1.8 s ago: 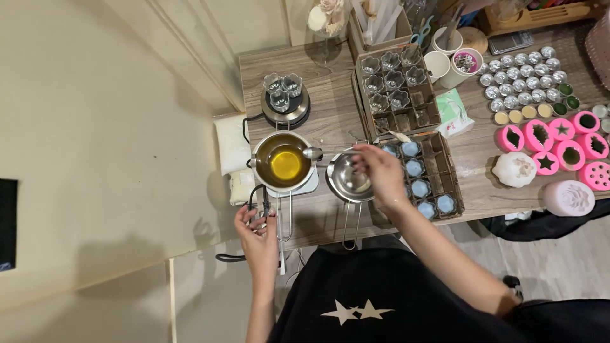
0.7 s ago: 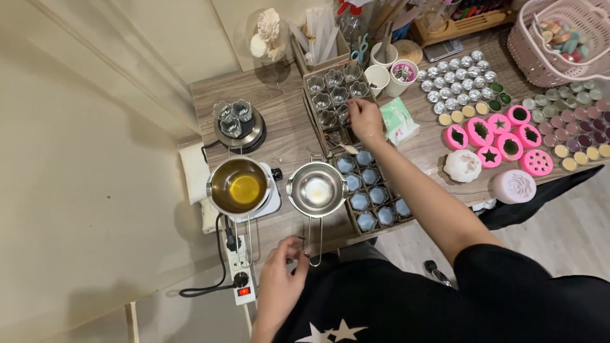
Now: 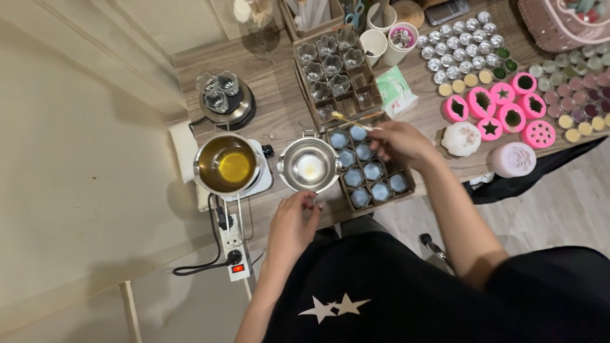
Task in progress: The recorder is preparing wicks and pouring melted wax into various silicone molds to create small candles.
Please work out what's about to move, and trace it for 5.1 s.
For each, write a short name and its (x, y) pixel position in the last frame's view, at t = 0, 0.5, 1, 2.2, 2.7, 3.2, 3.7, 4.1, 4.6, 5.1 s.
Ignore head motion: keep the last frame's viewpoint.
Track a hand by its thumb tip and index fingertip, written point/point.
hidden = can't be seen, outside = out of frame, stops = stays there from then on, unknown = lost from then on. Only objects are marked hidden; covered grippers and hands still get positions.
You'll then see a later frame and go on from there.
gold spoon with white handle: (357, 124) (453, 142) (455, 142) (384, 157) (328, 174) (314, 176) (318, 167) (315, 167) (312, 171) (312, 171)
small glass candle cup: (397, 183) (404, 181) hidden (333, 171) (292, 175) (286, 174) (296, 176) (297, 181) stops
blue wax piece: (397, 183) (405, 182) hidden (336, 171) (294, 175) (287, 174) (296, 176) (297, 180) stops
left hand: (318, 209)/(313, 197) (396, 192)/(406, 170) (391, 179)/(391, 170) (313, 166)/(330, 159) (280, 163)/(291, 167) (275, 165)/(285, 168) (279, 165)/(290, 167) (279, 171)/(293, 174) stops
right hand: (375, 132)/(372, 138) (470, 155)/(461, 154) (478, 151)/(471, 154) (406, 160)/(397, 158) (335, 180)/(338, 178) (316, 181)/(328, 186) (324, 163)/(337, 177) (322, 162)/(334, 170) (318, 166)/(327, 169) (320, 167)/(327, 171)

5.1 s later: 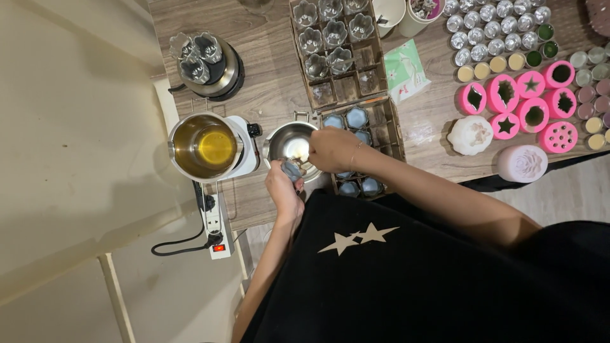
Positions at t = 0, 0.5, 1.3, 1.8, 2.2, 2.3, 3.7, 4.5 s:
gold spoon with white handle: (308, 160) (320, 157) (328, 148) (310, 186) (305, 182) stops
small glass candle cup: (292, 171) (295, 161) (275, 174) (290, 173) stops
left hand: (276, 160)/(289, 163) (280, 150)/(298, 160) (261, 167)/(276, 165) (272, 160)/(289, 162) (276, 162)/(286, 158) (276, 162)/(284, 159) (269, 169)/(279, 164) (271, 167)/(283, 162)
right hand: (316, 157)/(324, 162) (322, 158)/(325, 165) (335, 152)/(333, 151) (314, 190)/(313, 187) (320, 193)/(318, 191) (319, 194)/(315, 190) (310, 182)/(313, 183) (315, 184)/(318, 184)

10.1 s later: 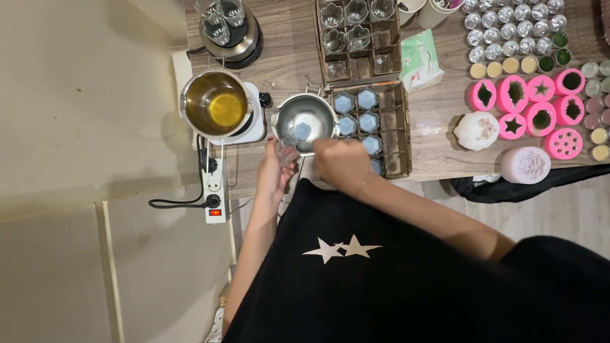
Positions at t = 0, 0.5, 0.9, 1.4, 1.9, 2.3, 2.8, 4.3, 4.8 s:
gold spoon with white handle: (306, 153) (352, 135) (450, 106) (473, 105) (456, 103) (468, 97) (473, 98) (374, 126) (253, 133)
small glass candle cup: (287, 152) (296, 166) (364, 133) (394, 108) (396, 98) (406, 35) (392, 36) stops
left hand: (270, 139)/(292, 148) (307, 178)/(303, 151) (371, 147)/(366, 119) (398, 116)/(386, 96) (407, 105)/(389, 83) (410, 53)/(413, 19) (402, 42)/(386, 9) (383, 128)/(383, 123) (252, 134)/(263, 124)
right hand: (319, 152)/(322, 155) (360, 142)/(358, 136) (454, 117)/(451, 110) (477, 113)/(474, 107) (463, 110)/(458, 105) (477, 105)/(470, 103) (481, 106)/(472, 104) (382, 123)/(372, 133) (279, 11)/(283, 12)

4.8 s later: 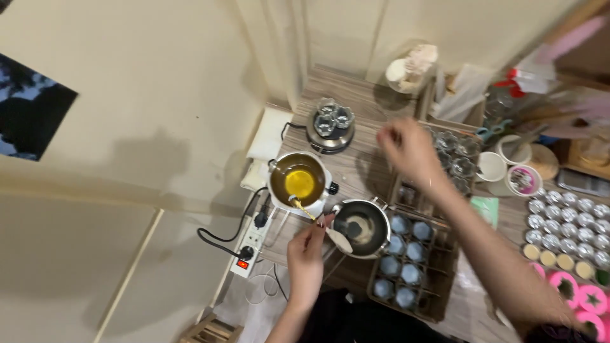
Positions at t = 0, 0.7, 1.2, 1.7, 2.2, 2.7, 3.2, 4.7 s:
gold spoon with white handle: (319, 223) (295, 216) (293, 216) (292, 217) (322, 217) (352, 229) (353, 231) (396, 231)
clear flower-shaped glass cup: (327, 108) (318, 97) (318, 97) (322, 97) (472, 145) (473, 206) (426, 197) (426, 192)
left hand: (320, 225)/(330, 217) (293, 214)/(305, 211) (291, 212)/(306, 211) (291, 214)/(305, 213) (323, 215)/(335, 217) (354, 228)/(365, 229) (356, 228)/(368, 231) (399, 230)/(409, 235)
right hand: (383, 138)/(384, 137) (322, 100)/(320, 96) (321, 101)/(325, 98) (325, 90)/(328, 88) (463, 142)/(469, 141) (481, 200)/(487, 200) (436, 190)/(442, 189) (501, 225)/(500, 227)

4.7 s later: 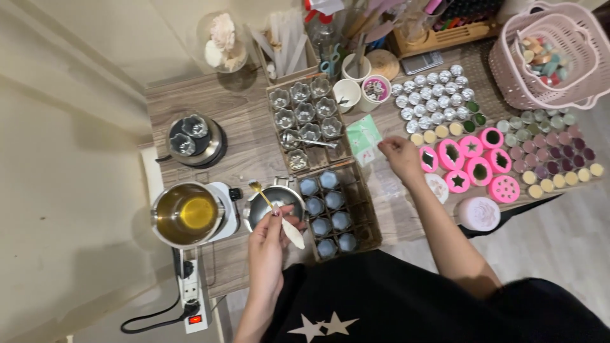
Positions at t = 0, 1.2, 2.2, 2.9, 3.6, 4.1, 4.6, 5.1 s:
gold spoon with white handle: (277, 213) (300, 187) (305, 180) (319, 172) (292, 184) (298, 199) (310, 191) (309, 187)
green tissue pack: (365, 139) (379, 143) (391, 142) stops
white tissue sheet: hidden hidden (403, 124) (354, 183) (327, 172) (340, 201) (359, 184) (358, 176)
left hand: (277, 212)/(293, 209) (310, 191)/(322, 193) (319, 184)/(330, 184) (346, 174)/(353, 175) (311, 184)/(313, 173) (318, 201)/(314, 184) (334, 191)/(330, 178) (335, 192)/(334, 188)
right hand: (380, 146)/(383, 147) (394, 121)/(396, 119) (417, 119)/(418, 120) (374, 167)/(361, 171) (325, 191)/(326, 194) (347, 194)/(338, 194) (372, 176)/(359, 177) (397, 155)/(373, 158)

